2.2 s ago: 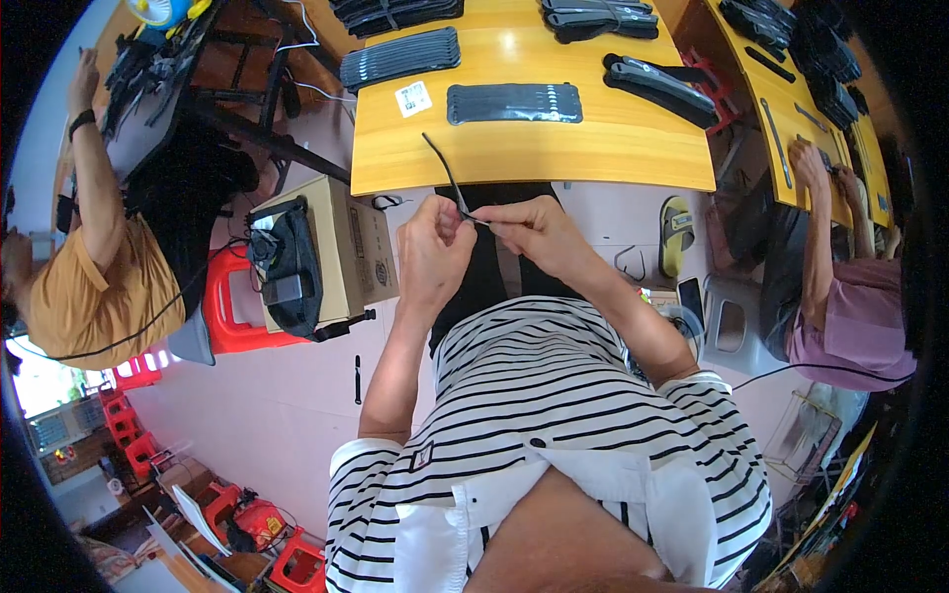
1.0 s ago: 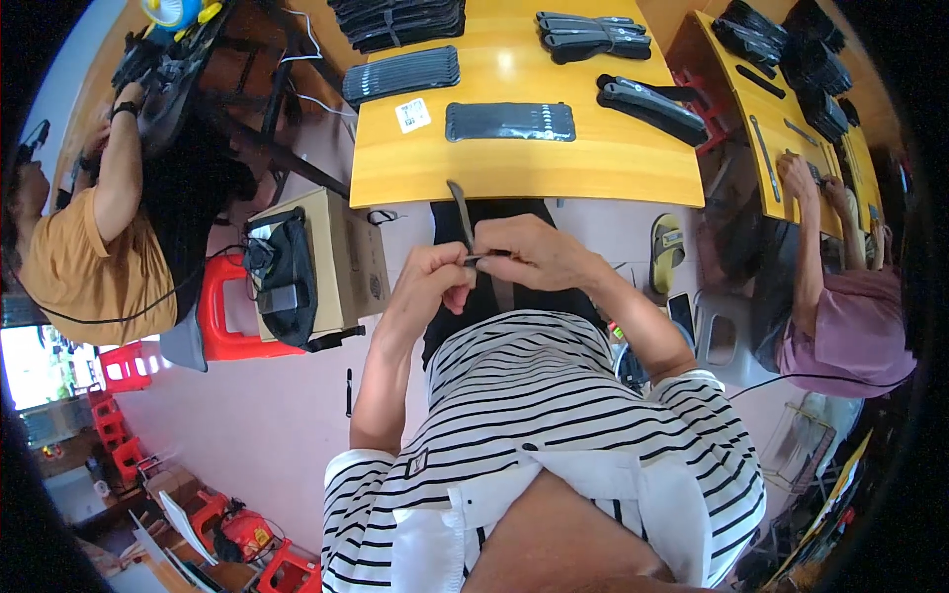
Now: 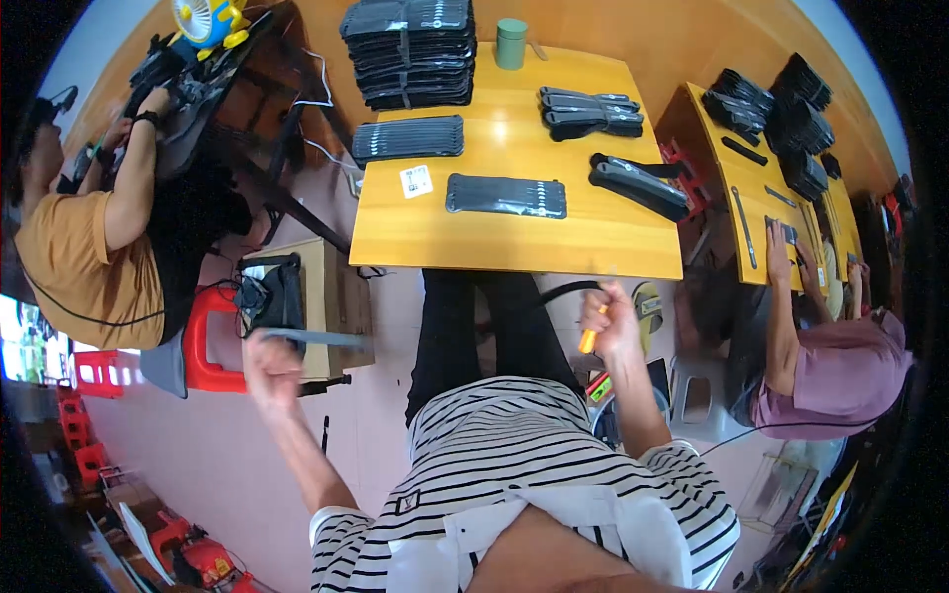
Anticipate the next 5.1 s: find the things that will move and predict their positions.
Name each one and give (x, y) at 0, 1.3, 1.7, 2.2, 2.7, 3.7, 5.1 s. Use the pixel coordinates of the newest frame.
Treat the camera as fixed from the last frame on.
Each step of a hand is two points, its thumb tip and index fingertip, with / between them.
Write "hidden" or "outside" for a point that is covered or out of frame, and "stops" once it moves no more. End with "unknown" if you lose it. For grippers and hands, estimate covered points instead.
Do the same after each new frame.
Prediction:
single dark gray strap: (572, 288) (562, 312) (558, 315) (504, 329) (492, 294) (502, 220) (504, 219)
single dark gray strap: (308, 337) (380, 245) stops
yellow-handled awl: (592, 332) (589, 343) (586, 349) (584, 345) (581, 340) (580, 224) (574, 225)
left hand: (252, 332)/(255, 359) (420, 261)/(428, 259) (421, 255)/(437, 267) (523, 318)/(538, 350) (510, 280)/(521, 282) (444, 210)/(442, 210) (446, 209)/(442, 210)
right hand: (605, 280)/(606, 297) (594, 305)/(593, 311) (591, 307)/(590, 317) (558, 374)/(561, 370) (562, 313)/(557, 320) (561, 222)/(565, 229) (563, 221)/(567, 230)

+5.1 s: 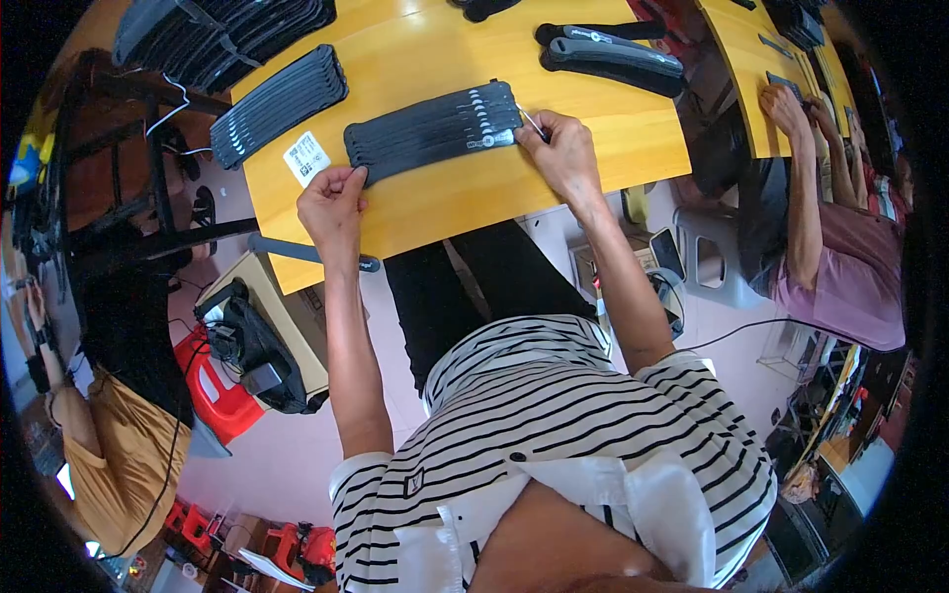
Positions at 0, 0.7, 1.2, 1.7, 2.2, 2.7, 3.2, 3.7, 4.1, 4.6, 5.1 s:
single dark gray strap: (308, 254) (308, 254) (308, 254) (308, 254) (308, 254) (308, 254) (308, 254) (383, 283) (423, 263) (447, 164) (442, 157)
yellow-handled awl: (538, 130) (534, 128) (529, 129) (533, 122) (508, 66) (450, 57) (471, 94) hidden hidden hidden (536, 132)
left hand: (362, 169)/(357, 172) (361, 169)/(357, 172) (362, 168)/(356, 172) (361, 166)/(350, 172) (389, 145)/(353, 118) (435, 142)/(379, 102) (242, 219)/(236, 218) (343, 268)/(335, 257) (347, 259)/(341, 248) (362, 178)/(361, 178) (362, 170)/(359, 174)
right hand: (522, 129)/(531, 138) (520, 129)/(529, 135) (522, 129)/(531, 133) (520, 127)/(532, 129) (503, 78)/(513, 77) (468, 73)/(470, 66) (467, 107)/(473, 97) (401, 285)/(401, 262) (502, 260)/(503, 262) (523, 148)/(529, 161) (515, 136)/(525, 145)

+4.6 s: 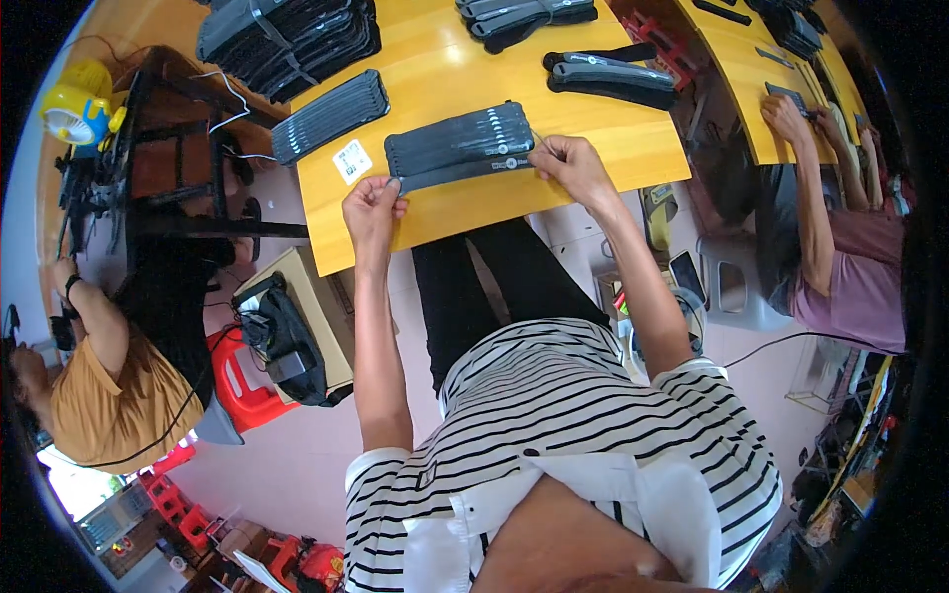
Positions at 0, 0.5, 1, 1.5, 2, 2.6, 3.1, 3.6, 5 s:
yellow-handled awl: hidden (545, 147) (545, 148) (542, 147) (540, 146) (540, 144) (538, 143) (536, 141) (564, 135)
left hand: (396, 182)/(395, 182) (396, 179)/(394, 182) (397, 181)/(394, 184) (396, 182)/(392, 184) (394, 181)/(391, 184) (395, 178)/(391, 184) (396, 178)/(390, 182) (394, 178)/(389, 183) (367, 181)/(370, 187)
right hand: (531, 158)/(538, 170) (527, 150)/(537, 159) (529, 149)/(539, 158) (525, 150)/(536, 156) (525, 150)/(535, 156) (525, 150)/(535, 155) (528, 146)/(539, 152) (526, 147)/(538, 152) (559, 138)/(566, 141)

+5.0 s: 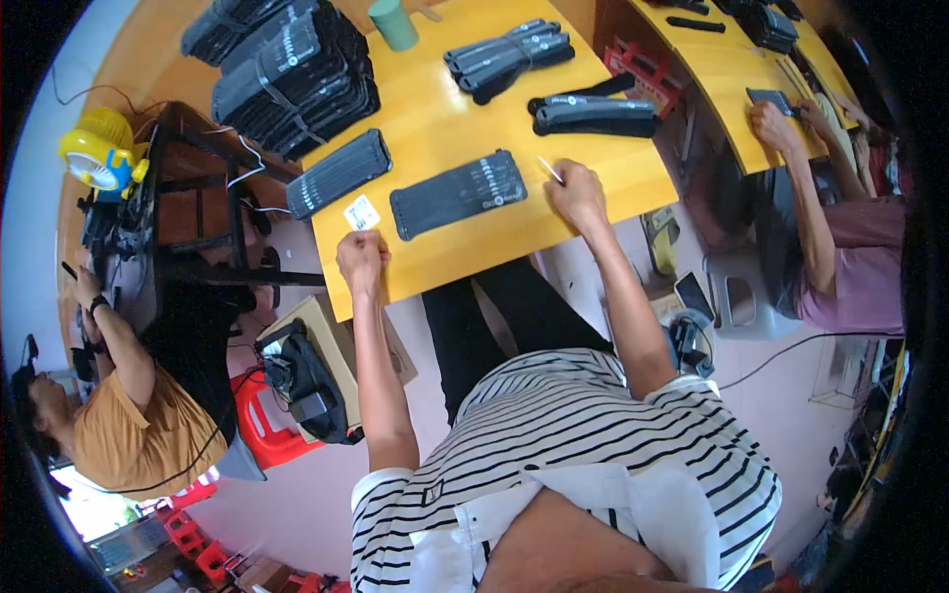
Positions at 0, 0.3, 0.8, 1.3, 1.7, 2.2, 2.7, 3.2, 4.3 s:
sheet of overlapping dark straps: (458, 194) (461, 192) (459, 188) (464, 197) (318, 234) (370, 258) (427, 259) (414, 263) (419, 261)
left hand: (378, 230)/(381, 236) (391, 196)/(387, 218) (399, 181)/(390, 205) (405, 188)/(407, 201) (235, 274)/(263, 302) (298, 293)/(315, 293) (385, 284)/(376, 267) (385, 286)/(372, 269) (364, 288)/(359, 272)
right hand: (552, 179)/(559, 180) (564, 170)/(572, 170) (563, 168)/(567, 168) (561, 169)/(563, 166) (558, 168)/(560, 157) (545, 179)/(541, 153) (469, 191)/(467, 211) (470, 204)/(461, 213) (483, 212)/(472, 218)

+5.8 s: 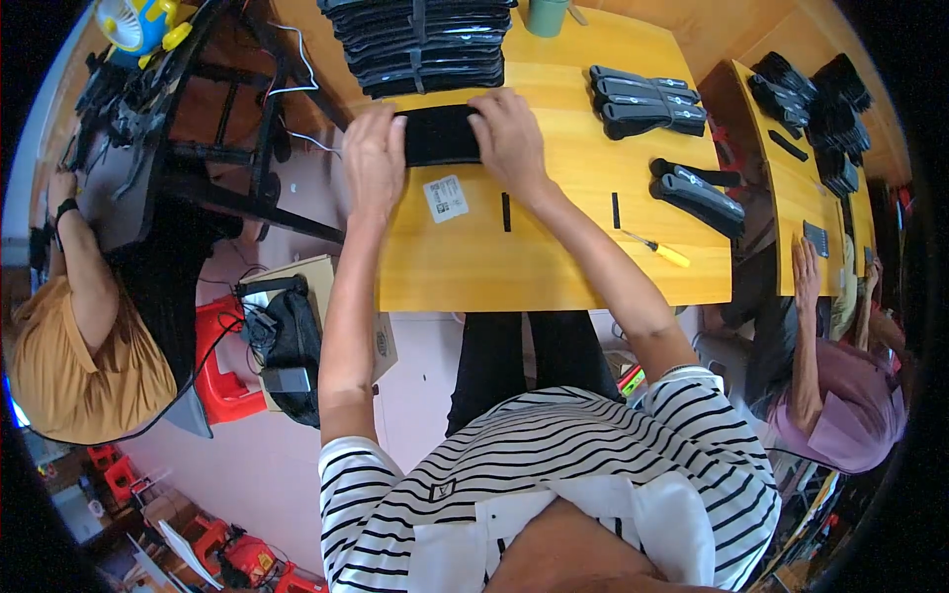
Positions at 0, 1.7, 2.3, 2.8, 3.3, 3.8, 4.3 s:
thick stack of dark straps: (698, 199) (686, 191) (733, 209) (764, 256) (731, 244) (689, 178) (704, 196)
thin stack of dark straps: hidden hidden hidden (700, 221) (436, 263) (426, 332) (462, 313)
left hand: (402, 121)/(393, 107) (524, 135)/(520, 119) (667, 209)/(665, 197) (717, 237)/(711, 237) (442, 245)/(460, 250) (410, 334)/(422, 306) (459, 315)/(469, 280)
right hand: (475, 120)/(477, 100) (690, 222)/(703, 184) (721, 227)/(712, 210) (762, 267)/(726, 247) (725, 263)/(728, 238) (684, 196)/(689, 149) (657, 251)/(655, 238)

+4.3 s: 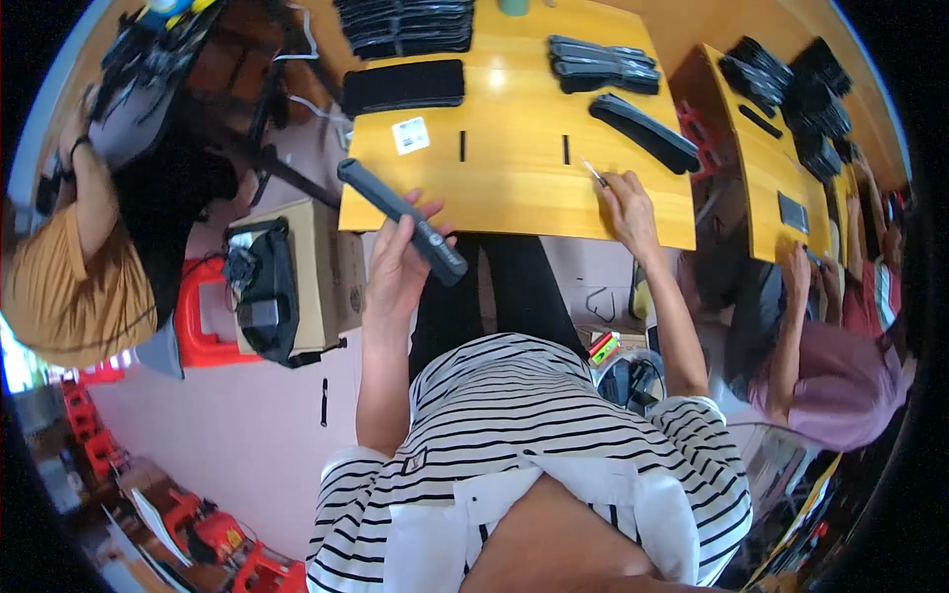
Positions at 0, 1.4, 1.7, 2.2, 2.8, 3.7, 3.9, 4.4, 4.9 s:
yellow-handled awl: (605, 184) (463, 266) (464, 268) (472, 284) (465, 271) stops
thin stack of dark straps: (403, 219) (345, 233) (339, 236) (338, 238) (345, 234) (340, 236) (337, 239) (341, 247) (337, 251)
left hand: (398, 217)/(413, 194) (399, 233)/(400, 225) (404, 233)/(397, 224) (403, 235)/(395, 223) (400, 234)/(401, 222) (418, 235)/(405, 221) stops
right hand: (608, 192)/(606, 180) (472, 273)/(448, 243) (467, 270)/(445, 238) (466, 272)/(441, 242) (466, 272)/(446, 234) stops

